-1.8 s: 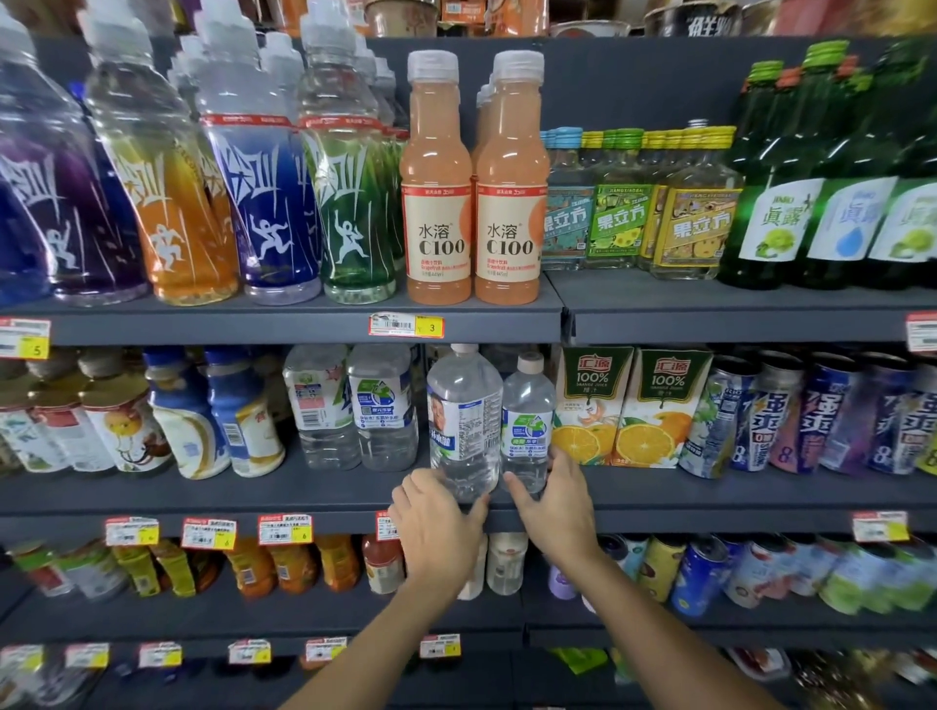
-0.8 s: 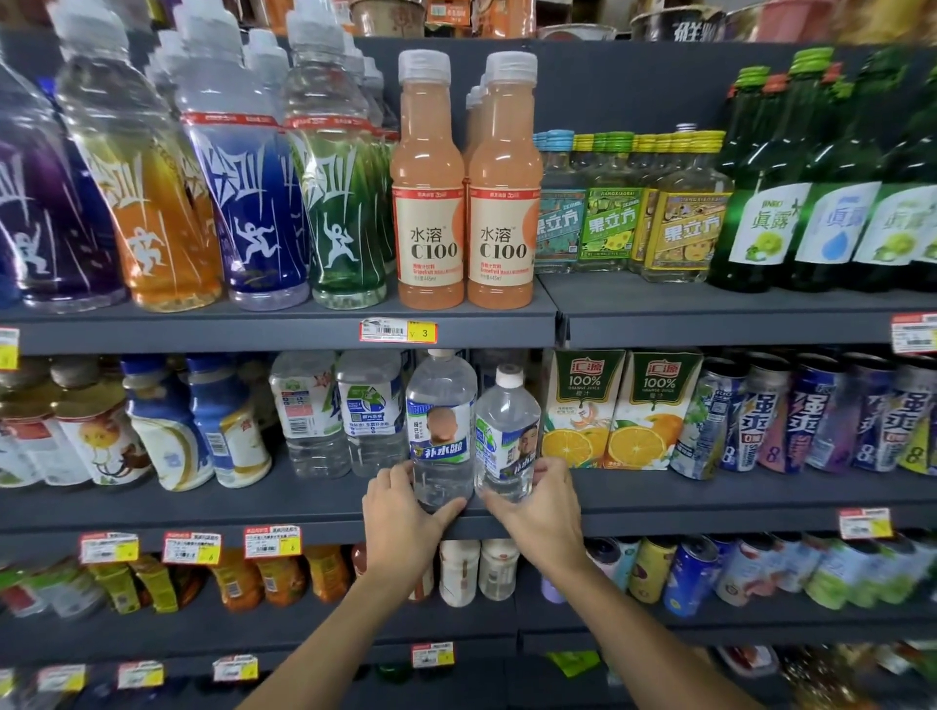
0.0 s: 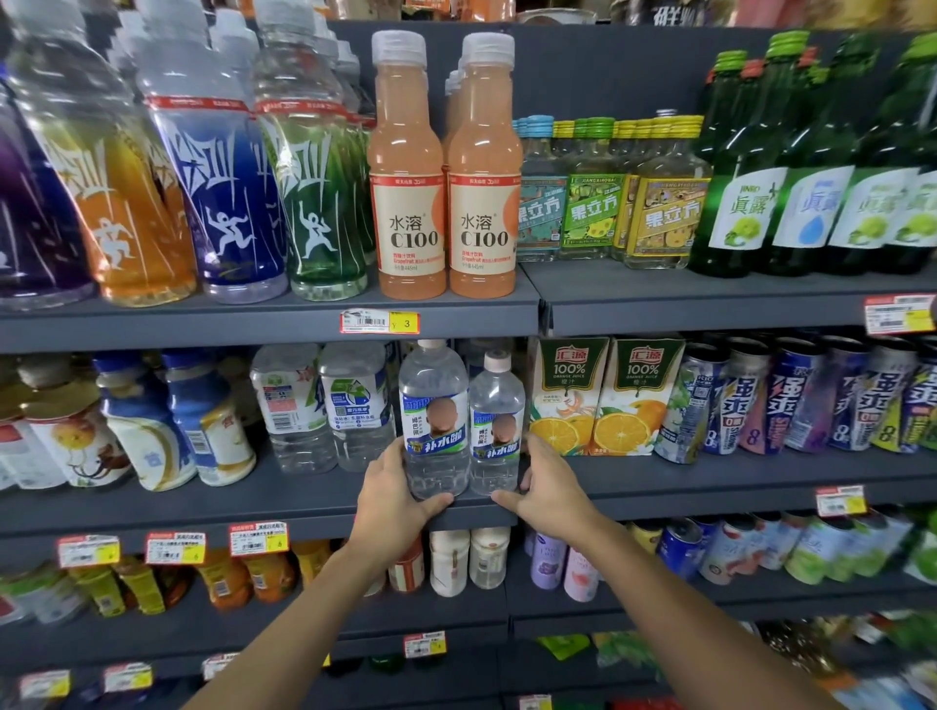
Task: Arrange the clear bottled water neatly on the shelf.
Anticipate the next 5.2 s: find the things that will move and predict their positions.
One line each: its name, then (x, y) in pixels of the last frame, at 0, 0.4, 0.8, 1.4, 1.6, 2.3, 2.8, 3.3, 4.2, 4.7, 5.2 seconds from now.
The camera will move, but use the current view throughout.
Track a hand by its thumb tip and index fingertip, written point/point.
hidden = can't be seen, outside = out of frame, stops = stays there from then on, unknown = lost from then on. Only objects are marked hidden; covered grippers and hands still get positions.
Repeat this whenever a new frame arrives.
left hand: (450, 493)/(411, 437) (444, 502)/(423, 445) (446, 501)/(428, 446) (447, 500)/(427, 447) (447, 501)/(427, 447) (446, 499)/(432, 448) (335, 457)/(317, 443) (309, 456)/(253, 429) (318, 445)/(257, 422) (324, 447)/(251, 426) (320, 455)/(261, 436)
right hand: (490, 491)/(511, 435) (507, 492)/(510, 429) (510, 493)/(513, 432) (507, 501)/(517, 429) (506, 501)/(516, 428) (500, 491)/(507, 436) (437, 491)/(452, 476) (323, 439)/(394, 418) (319, 433)/(396, 419) (327, 437)/(399, 427) (327, 461)/(400, 442)

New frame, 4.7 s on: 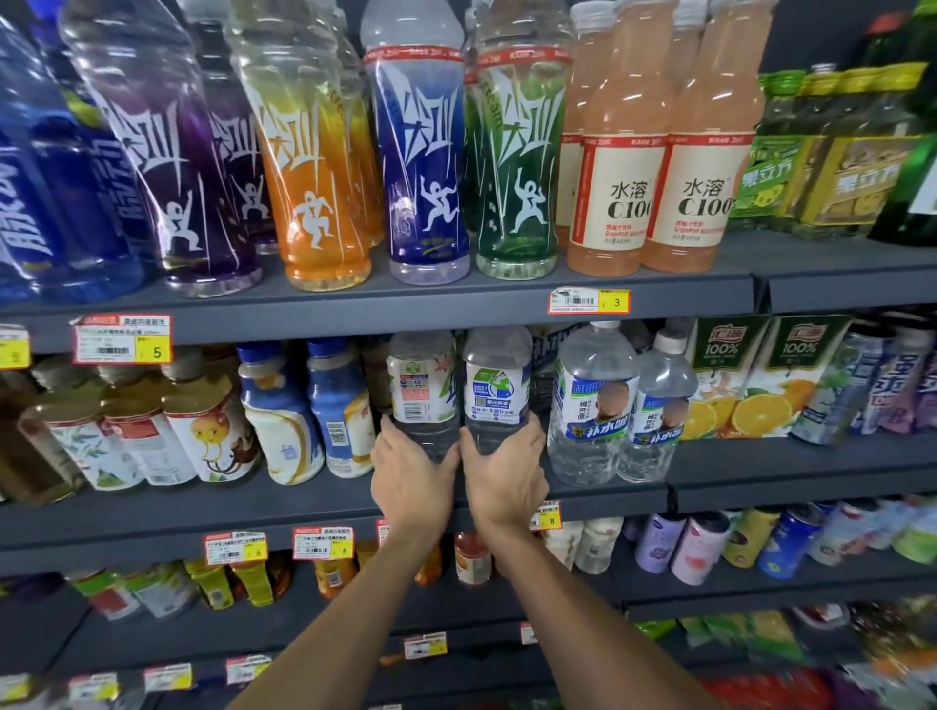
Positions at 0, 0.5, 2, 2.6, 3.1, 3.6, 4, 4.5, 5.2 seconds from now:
clear water bottle with green and white label: (425, 392) (422, 392) (406, 414) (407, 414) (406, 414) (406, 414) (422, 415) (435, 414) (444, 413)
large clear water bottle with blue label: (496, 389) (505, 401) (489, 404) (502, 409) (515, 410) stops
left hand: (460, 436)/(381, 416) (457, 444)/(390, 426) (437, 474)/(377, 444) (437, 476)/(381, 448) (435, 478)/(379, 448) (436, 479)/(381, 451) (439, 493)/(416, 441) (457, 503)/(420, 433) (464, 495)/(422, 430)
right hand: (465, 425)/(535, 413) (476, 450)/(544, 428) (464, 465)/(522, 436) (462, 468)/(548, 462) (481, 476)/(552, 475) (483, 478)/(556, 481) (483, 478)/(547, 483) (499, 494)/(552, 477) (529, 499)/(548, 485)

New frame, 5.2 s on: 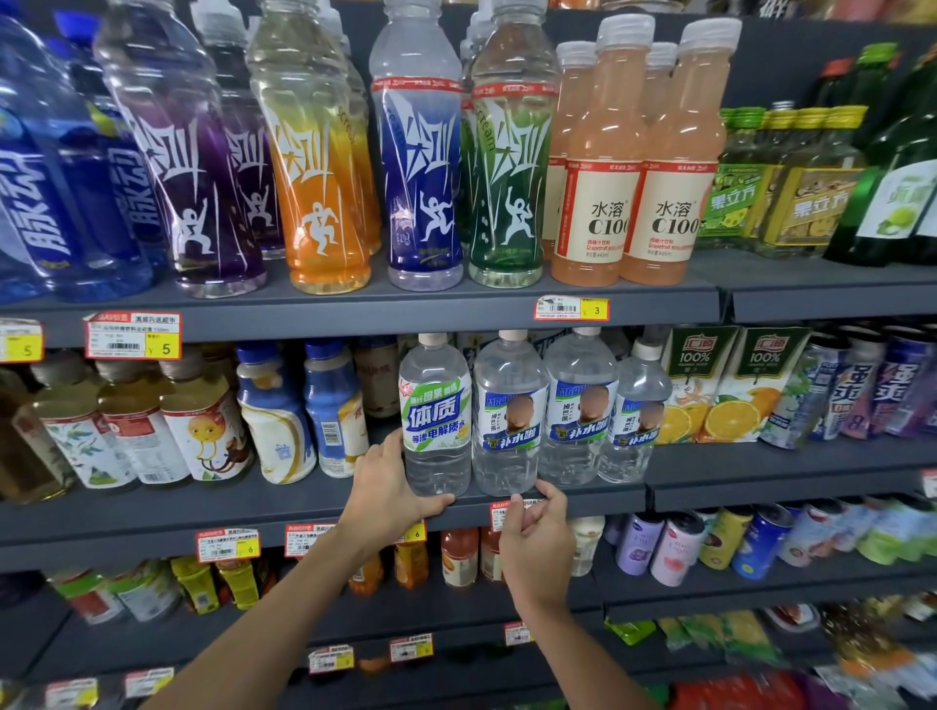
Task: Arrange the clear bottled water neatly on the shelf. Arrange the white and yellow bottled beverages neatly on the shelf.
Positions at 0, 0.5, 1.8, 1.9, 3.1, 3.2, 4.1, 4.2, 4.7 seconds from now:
white and yellow drink bottle with blue cap: (274, 414) (274, 414) (274, 414) (274, 414) (275, 414) (279, 415) (268, 434) stops
white and yellow drink bottle with blue cap: (335, 408) (335, 408) (335, 408) (335, 408) (329, 420) (334, 425) stops
left hand: (453, 493)/(413, 431) (455, 495)/(411, 432) (446, 500)/(421, 442) (444, 500)/(417, 443) (286, 475)/(249, 466) (294, 466)/(251, 464) (286, 496)/(249, 472) (284, 497)/(261, 473) (286, 494)/(264, 460)
right hand: (515, 498)/(533, 485) (505, 494)/(533, 482) (513, 490)/(536, 488) (506, 493)/(522, 497) (313, 472)/(363, 471) (319, 477)/(368, 478) (321, 490)/(367, 460) (321, 490)/(365, 459) (300, 491)/(372, 471)

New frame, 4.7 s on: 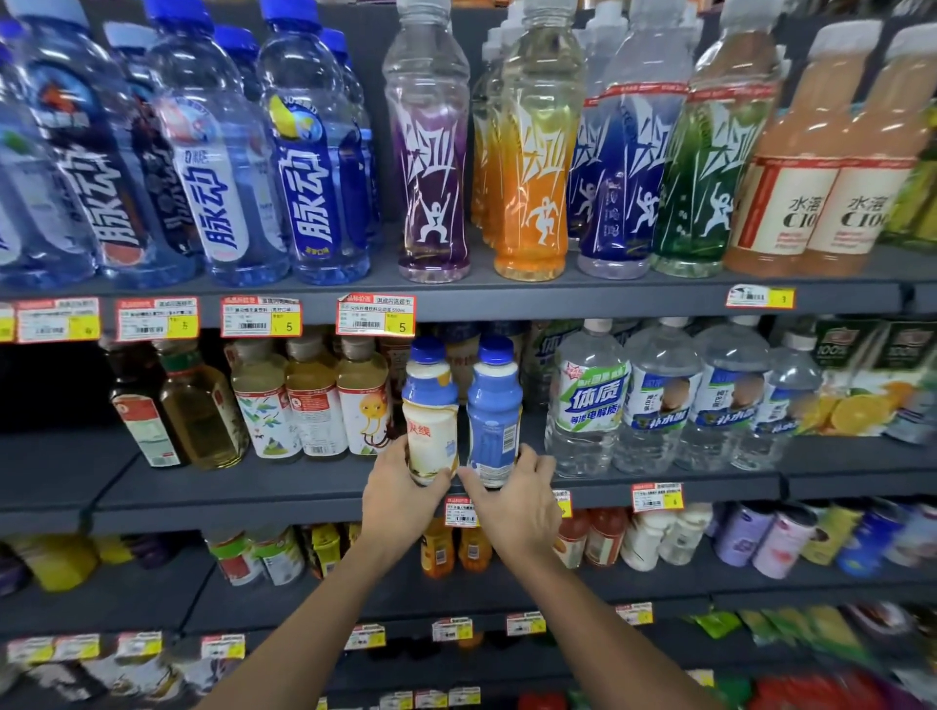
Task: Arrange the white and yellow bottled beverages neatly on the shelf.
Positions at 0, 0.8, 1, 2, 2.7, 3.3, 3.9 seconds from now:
white and yellow drink bottle with blue cap: (430, 411) (432, 410) (431, 411) (434, 411) (436, 411) (443, 409) (450, 408)
white and yellow drink bottle with blue cap: (495, 410) (505, 410) (502, 409) (500, 409) (500, 409) (517, 407) (517, 406)
right hand: (463, 465)/(518, 451) (469, 464)/(528, 444) (481, 465)/(526, 438) (491, 471)/(522, 432) (470, 466)/(526, 463) (500, 473)/(540, 466) (498, 469)/(540, 460)

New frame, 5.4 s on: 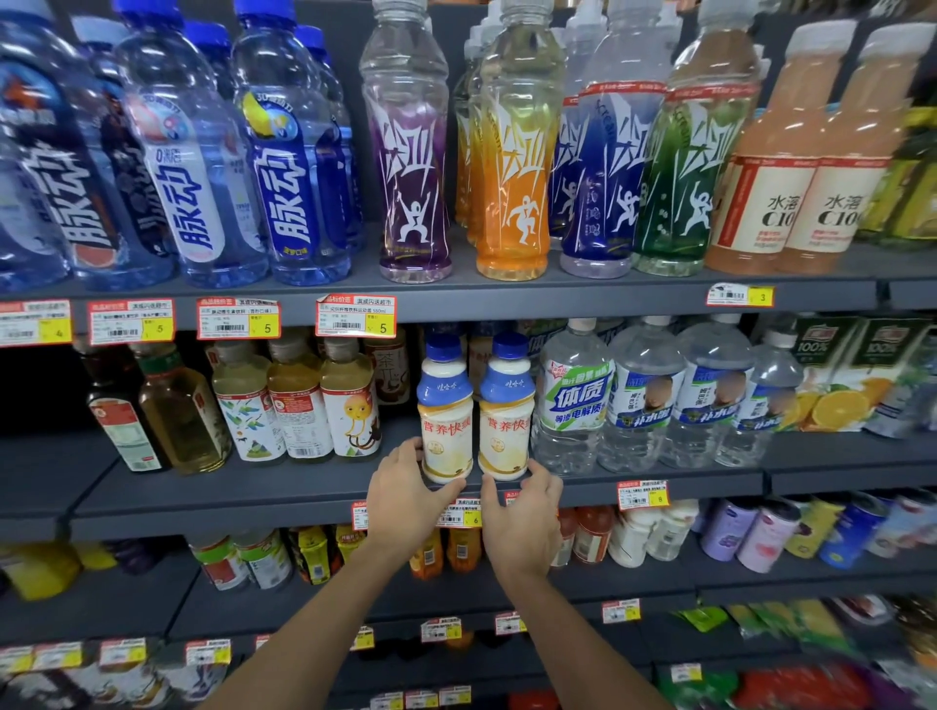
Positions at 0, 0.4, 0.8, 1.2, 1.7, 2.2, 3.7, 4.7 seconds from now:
tea bottle with orange and brown cartoon label: (350, 398) (350, 398) (350, 398) (350, 398) (354, 399) (377, 418) stops
yellow tea bottle with colorful fruit label: (299, 398) (299, 398) (299, 398) (299, 398) (299, 398) (302, 399) (294, 421) (310, 423)
left hand: (462, 478)/(423, 439) (463, 477)/(425, 438) (426, 468)/(386, 438) (303, 465)/(286, 449) (287, 477)/(274, 461) (344, 445)/(286, 447) (325, 478)/(289, 444) (322, 481)/(303, 435)
right hand: (489, 471)/(529, 462) (491, 469)/(529, 459) (483, 475)/(511, 479) (331, 454)/(372, 432) (334, 445)/(381, 437) (354, 475)/(403, 463) (357, 475)/(404, 441) (347, 475)/(403, 452)

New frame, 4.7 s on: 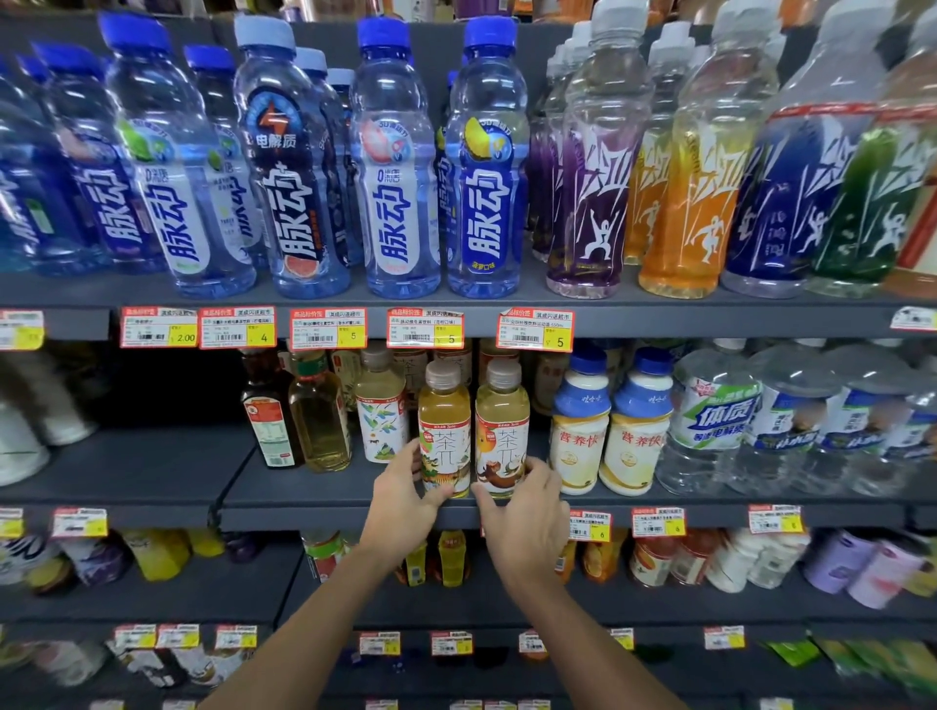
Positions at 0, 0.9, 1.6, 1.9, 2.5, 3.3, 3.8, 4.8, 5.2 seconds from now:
pale tea bottle with white and green leaf label: (381, 405) (381, 405) (381, 405) (381, 405) (381, 405) (383, 405) (383, 427) stops
left hand: (452, 487)/(431, 440) (465, 493)/(442, 445) (468, 492)/(442, 442) (469, 493)/(443, 443) (379, 492)/(358, 467) (318, 486)/(298, 473) (364, 462)/(305, 457) (328, 486)/(311, 449) (327, 488)/(316, 452)
right hand: (477, 482)/(529, 463) (494, 488)/(538, 481) (496, 485)/(538, 483) (497, 483)/(541, 480) (486, 500)/(510, 496) (361, 453)/(401, 464) (360, 477)/(403, 481) (367, 477)/(412, 473) (365, 480)/(405, 481)

